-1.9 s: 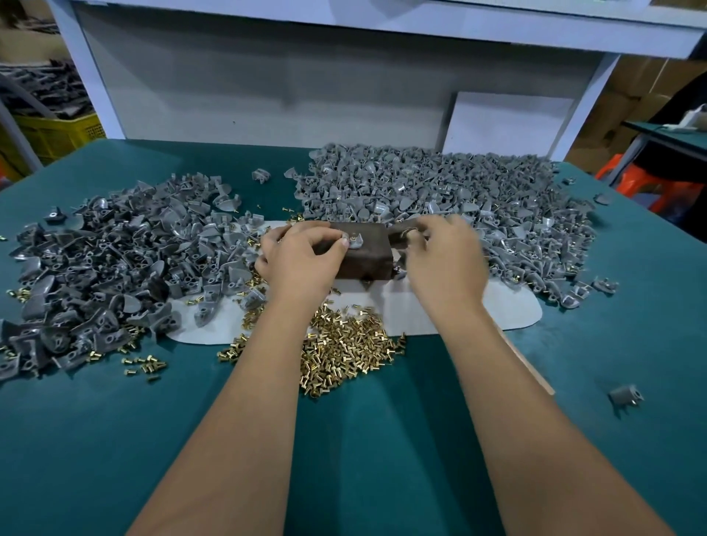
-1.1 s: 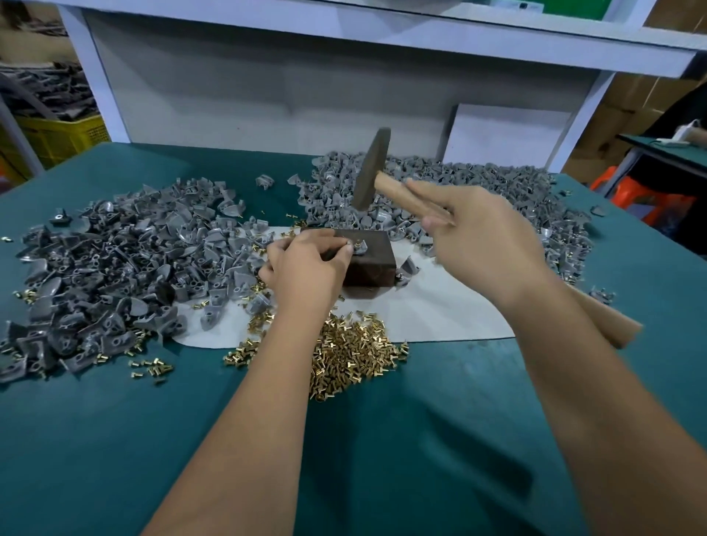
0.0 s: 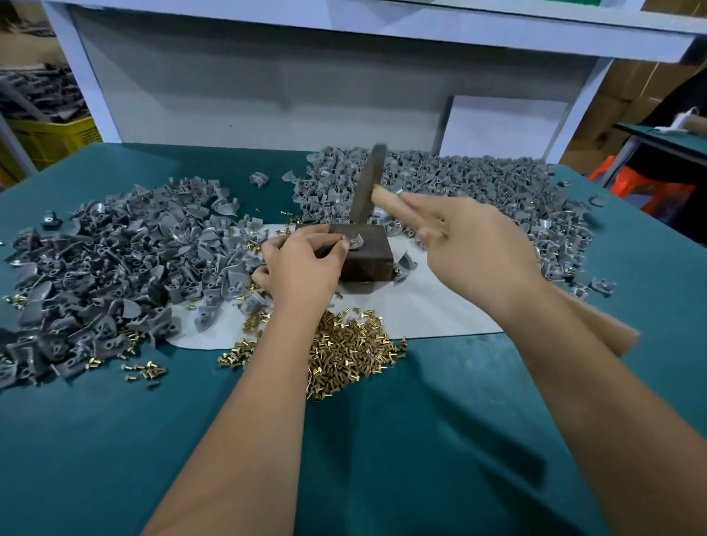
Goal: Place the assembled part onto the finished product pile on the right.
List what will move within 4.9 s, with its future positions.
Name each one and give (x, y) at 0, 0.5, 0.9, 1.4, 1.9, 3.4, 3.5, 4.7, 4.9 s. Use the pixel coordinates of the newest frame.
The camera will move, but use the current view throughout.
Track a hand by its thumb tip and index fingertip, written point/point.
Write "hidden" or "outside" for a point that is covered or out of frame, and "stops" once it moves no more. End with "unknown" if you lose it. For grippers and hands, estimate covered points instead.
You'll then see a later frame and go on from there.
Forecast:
hammer with wooden handle: (431, 227) (437, 247) (481, 299) (481, 299) (481, 299) (471, 227) (475, 235) (479, 292) (477, 296)
right hand: (429, 224)/(404, 187) (451, 255)/(441, 255) (366, 216)/(359, 231) (356, 223)/(357, 236) (358, 230)/(355, 239) (422, 203)/(384, 164) (415, 212)/(378, 178) (441, 250)/(446, 266) (435, 252)/(442, 254)

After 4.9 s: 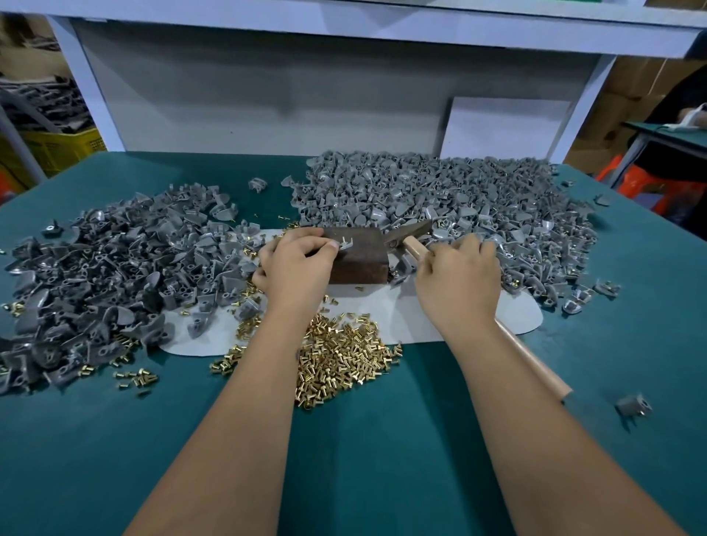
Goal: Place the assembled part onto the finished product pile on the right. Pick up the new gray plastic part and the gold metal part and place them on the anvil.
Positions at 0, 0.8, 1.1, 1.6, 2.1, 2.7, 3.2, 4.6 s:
hammer with wooden handle: (473, 301) (476, 315) stops
left hand: (334, 236)/(343, 245) (322, 234)/(338, 232) (290, 225)/(309, 210) (220, 225)/(239, 206) (230, 225)/(247, 205) (229, 226)/(247, 206) (322, 244)/(337, 228) (337, 239)/(346, 231)
right hand: (432, 256)/(440, 258) (374, 218)/(395, 181) (329, 258)/(323, 227) (256, 314)/(246, 306) (261, 324)/(248, 309) (256, 327)/(258, 316) (346, 240)/(353, 227) (346, 292)/(339, 287)

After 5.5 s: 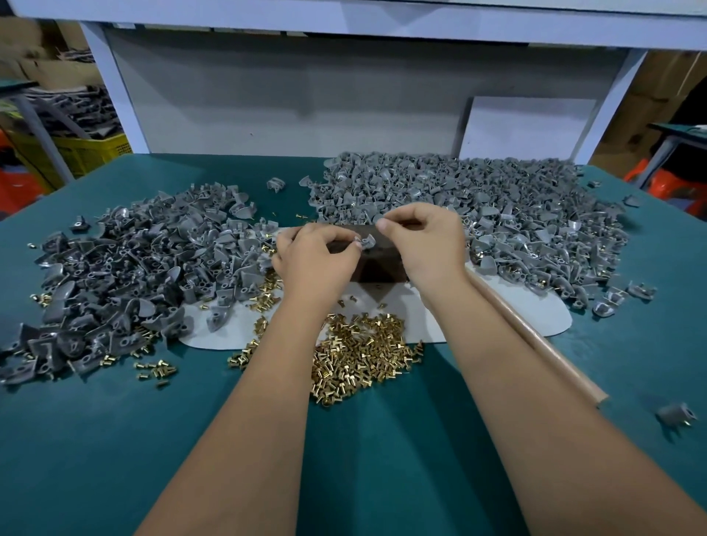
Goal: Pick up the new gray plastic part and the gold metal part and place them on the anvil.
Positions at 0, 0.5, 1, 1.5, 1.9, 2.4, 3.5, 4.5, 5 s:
right hand: (375, 221)/(379, 218) (362, 234)/(362, 235) (371, 232)/(365, 239) (373, 232)/(362, 236) (368, 232)/(363, 234) (368, 229)/(365, 235) (389, 218)/(374, 237) (371, 235)/(368, 243) (370, 232)/(366, 243)

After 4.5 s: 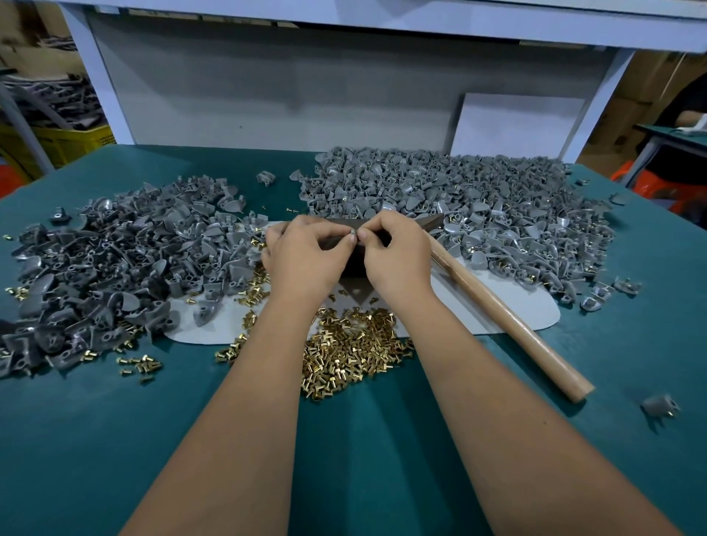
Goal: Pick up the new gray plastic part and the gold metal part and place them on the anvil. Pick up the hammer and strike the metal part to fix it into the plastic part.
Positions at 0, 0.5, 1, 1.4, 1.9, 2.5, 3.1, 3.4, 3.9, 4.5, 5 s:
hammer with wooden handle: (495, 306) (495, 306) (495, 306) (495, 306) (495, 306) (495, 306) (490, 297) (483, 238) (489, 204) (481, 213) (487, 241)
right hand: (362, 229)/(359, 237) (361, 227)/(358, 237) (365, 222)/(357, 234) (363, 224)/(356, 232) (371, 225)/(357, 229) (362, 229)/(354, 234) (444, 264)/(459, 263) (451, 228)/(461, 216) (438, 200)/(399, 157) (434, 201)/(398, 149) (428, 229)/(389, 183)

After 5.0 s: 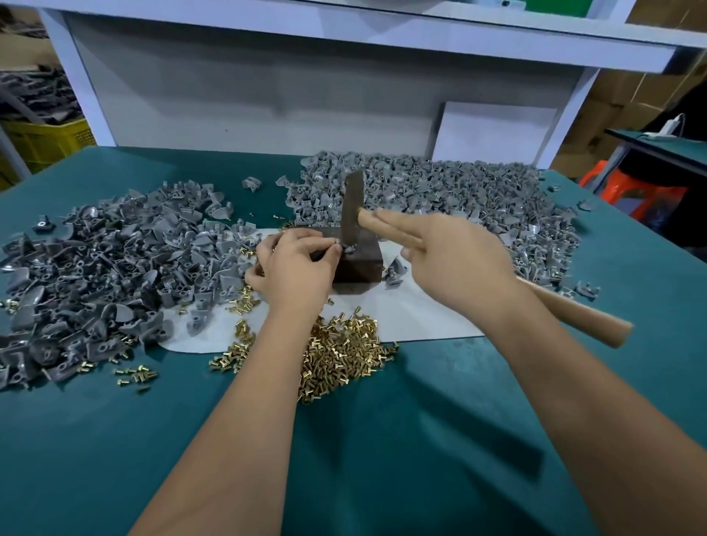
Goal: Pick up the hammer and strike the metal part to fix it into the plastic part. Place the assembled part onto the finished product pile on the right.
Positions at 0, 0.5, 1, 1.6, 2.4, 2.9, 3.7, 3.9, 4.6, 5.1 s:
hammer with wooden handle: (458, 260) (454, 281) (481, 317) (481, 317) (481, 318) (453, 258) (463, 252) (456, 253) (465, 297) (476, 318)
right hand: (408, 243)/(372, 200) (442, 274)/(441, 280) (344, 227)/(350, 241) (349, 229)/(353, 242) (405, 244)/(416, 237) (423, 239)/(429, 228) (398, 224)/(368, 182) (390, 222)/(354, 182) (429, 261)/(423, 263) (340, 245)/(345, 233)

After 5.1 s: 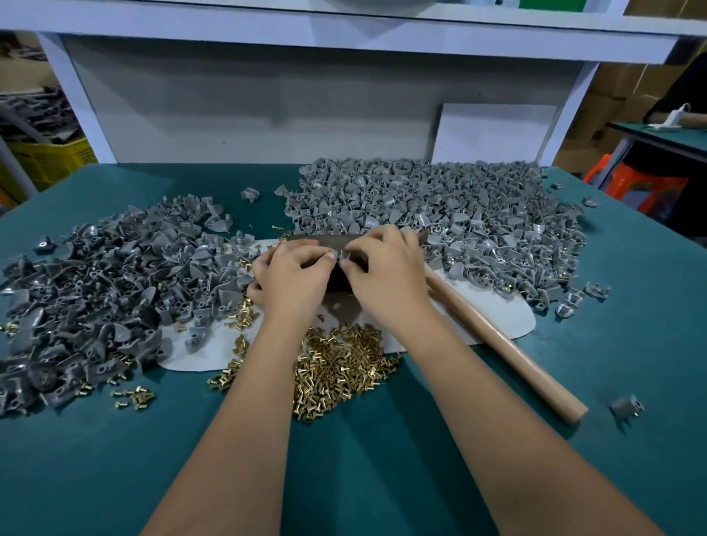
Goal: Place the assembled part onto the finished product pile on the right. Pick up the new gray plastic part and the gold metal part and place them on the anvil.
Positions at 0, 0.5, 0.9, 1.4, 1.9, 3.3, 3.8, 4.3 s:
gray plastic part: hidden hidden hidden hidden (311, 240) (337, 258) (336, 256) (332, 252)
left hand: (330, 246)/(338, 249) (319, 241)/(338, 246) (281, 244)/(299, 230) (242, 289)/(258, 276) (309, 243)/(311, 231) (336, 256)/(336, 249) (335, 257)/(335, 249) (323, 249)/(326, 248)
right hand: (339, 254)/(343, 242) (395, 210)/(415, 185) (336, 260)/(331, 234) (287, 325)/(294, 317) (314, 279)/(316, 281) (342, 253)/(337, 253) (342, 248)/(337, 253) (354, 235)/(342, 245)

